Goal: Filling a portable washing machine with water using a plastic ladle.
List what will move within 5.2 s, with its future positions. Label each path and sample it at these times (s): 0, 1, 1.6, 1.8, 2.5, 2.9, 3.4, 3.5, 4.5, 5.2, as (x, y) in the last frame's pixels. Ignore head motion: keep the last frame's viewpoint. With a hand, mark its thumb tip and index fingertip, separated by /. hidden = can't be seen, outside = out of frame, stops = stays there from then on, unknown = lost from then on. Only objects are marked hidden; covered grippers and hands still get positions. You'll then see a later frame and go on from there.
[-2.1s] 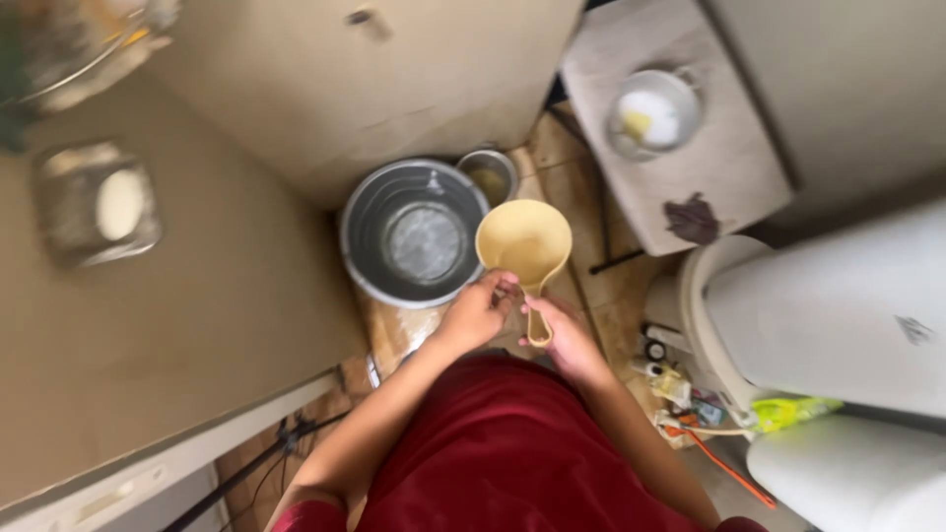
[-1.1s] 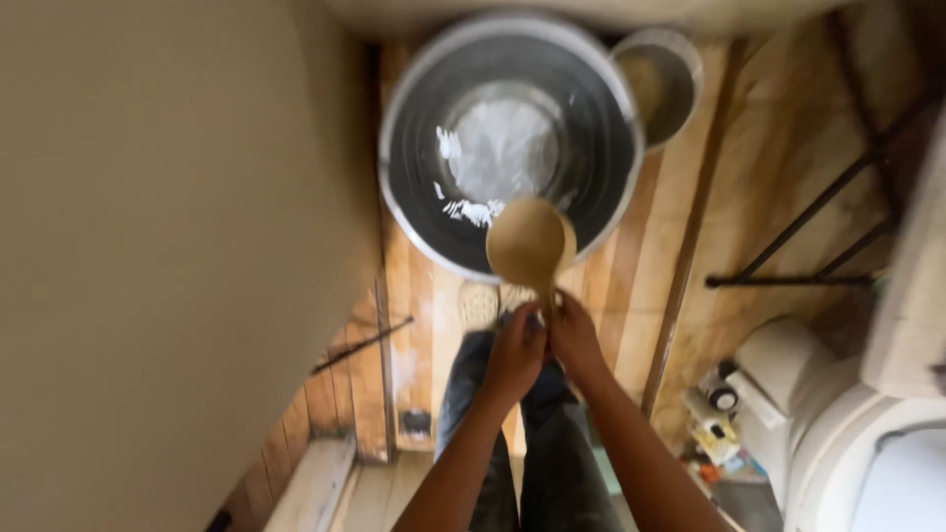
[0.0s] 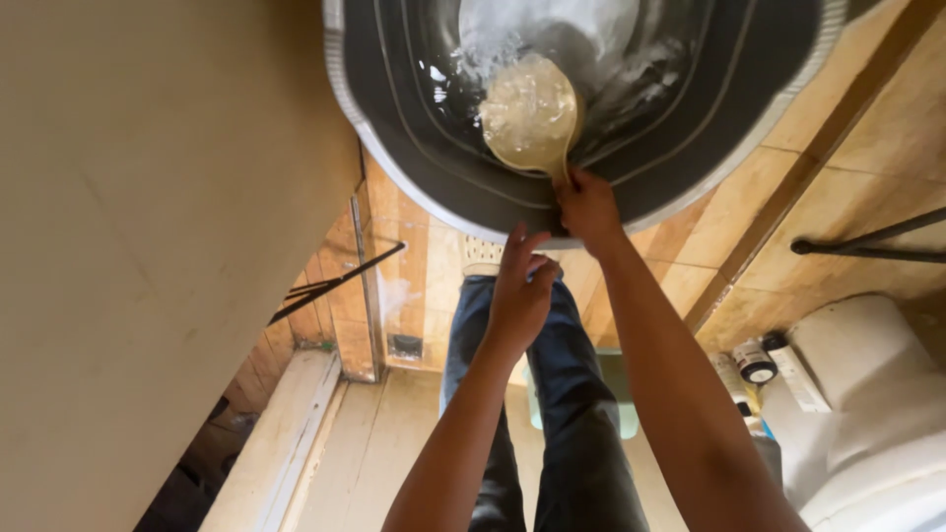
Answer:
beige plastic ladle: (531, 117) outside outside outside outside outside outside outside outside outside
left hand: (550, 269)/(545, 238) outside outside outside outside outside outside outside outside outside
right hand: (555, 179)/(551, 181) outside outside outside outside outside outside outside outside outside

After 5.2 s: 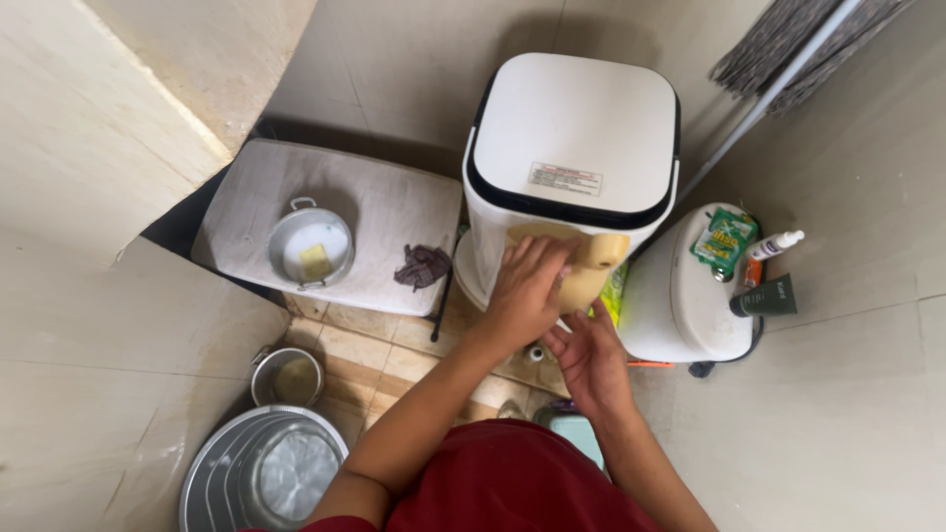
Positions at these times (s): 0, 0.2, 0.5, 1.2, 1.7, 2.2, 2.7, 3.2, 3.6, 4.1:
beige plastic ladle: (576, 269) (580, 263) (574, 257) (609, 260) (588, 251) (480, 335) (320, 485) outside (311, 482) (313, 482)
left hand: (560, 274)/(577, 238) (555, 254)/(572, 223) (553, 234)/(560, 205) (588, 231)/(596, 202) (551, 226)/(552, 194) (475, 385)/(475, 362) outside/(360, 500) outside outside outside
right hand: (581, 313)/(578, 281) (580, 315)/(588, 281) (580, 319)/(596, 280) (609, 334)/(628, 300) (600, 331)/(610, 298) (535, 336)/(499, 346) (385, 510)/(373, 492) outside (341, 487)/(346, 489) (344, 494)/(343, 492)

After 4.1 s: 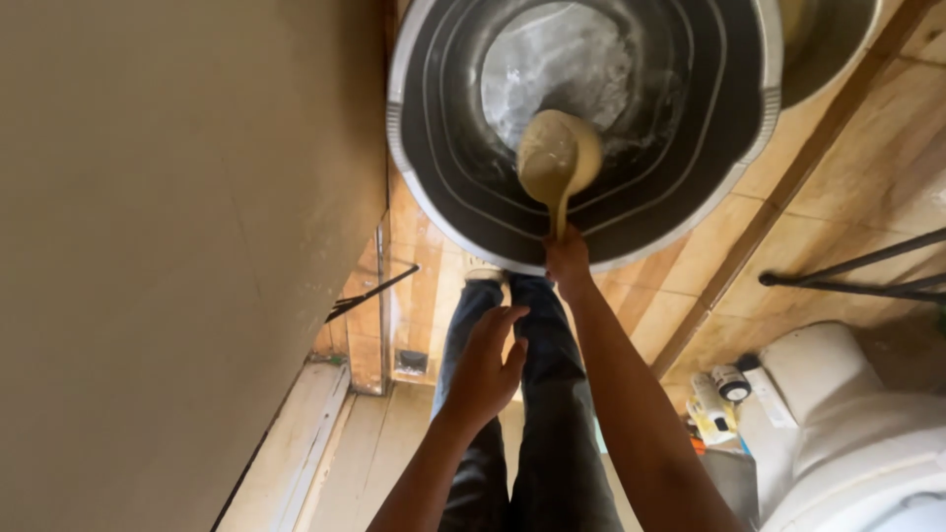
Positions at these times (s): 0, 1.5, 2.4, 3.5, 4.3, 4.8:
beige plastic ladle: (557, 160) outside outside outside outside outside
left hand: (524, 344)/(524, 311) outside outside outside outside outside
right hand: (547, 237)/(549, 232) outside outside outside outside outside

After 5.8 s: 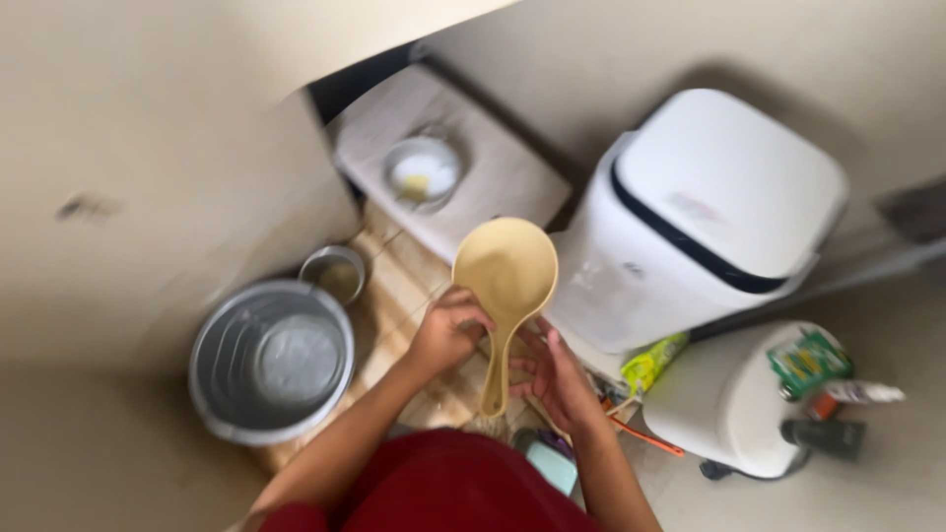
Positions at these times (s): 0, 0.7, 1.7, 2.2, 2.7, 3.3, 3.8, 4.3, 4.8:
beige plastic ladle: (506, 278) (236, 365) (302, 391) (260, 388) (176, 331) (374, 295) (606, 308) (668, 288) (663, 274)
left hand: (484, 326)/(491, 322) (237, 406)/(223, 395) (295, 413)/(291, 408) (226, 407)/(217, 394) (189, 385)/(182, 367) (360, 345)/(374, 341) (581, 355)/(596, 336) (643, 302)/(672, 294) (645, 286)/(668, 275)
right hand: (553, 331)/(527, 311) (290, 402)/(291, 406) (325, 390)/(326, 394) (301, 400)/(302, 408) (223, 396)/(220, 404) (382, 387)/(370, 372) (587, 354)/(586, 339) (639, 331)/(647, 310) (637, 322)/(644, 301)

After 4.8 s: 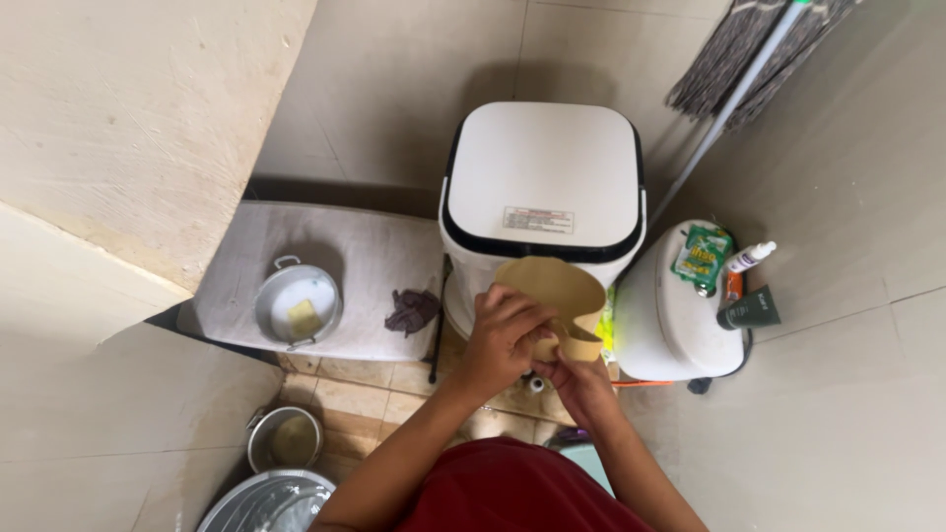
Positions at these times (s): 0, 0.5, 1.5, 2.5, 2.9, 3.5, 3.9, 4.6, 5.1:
beige plastic ladle: (553, 300) (547, 305) (572, 315) (580, 301) (582, 296) (585, 288) (586, 282) (534, 337) (374, 471)
left hand: (543, 329)/(554, 311) (540, 326)/(544, 307) (559, 304)/(559, 282) (560, 284)/(557, 252) (562, 280)/(552, 241) (564, 268)/(548, 227) (561, 256)/(545, 221) (508, 337)/(496, 316) (388, 518)/(382, 498)
right hand: (561, 349)/(556, 321) (556, 347)/(551, 324) (574, 342)/(568, 318) (590, 349)/(593, 317) (594, 352)/(604, 317) (598, 356)/(611, 318) (605, 354)/(618, 317) (569, 350)/(553, 337) (417, 453)/(408, 449)

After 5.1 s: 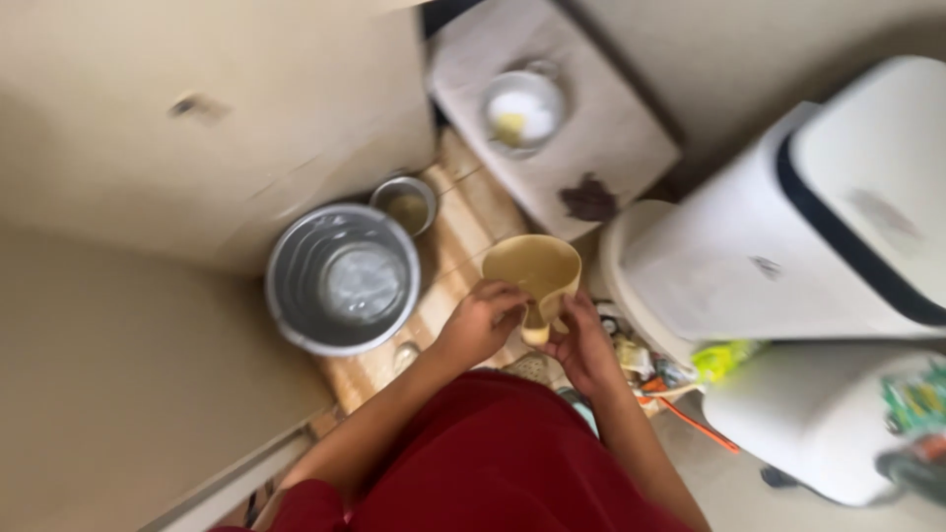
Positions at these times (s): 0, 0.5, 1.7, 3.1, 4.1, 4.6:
beige plastic ladle: (532, 278) (297, 281) (346, 276) (346, 276) hidden hidden
white washing machine lid with black rim: (882, 185) (882, 185) (882, 185) outside outside outside
left hand: (520, 317)/(529, 300) (331, 309)/(339, 297) (752, 326)/(777, 307) outside outside outside
right hand: (571, 296)/(556, 288) (352, 290)/(347, 285) (798, 366)/(804, 345) outside outside outside

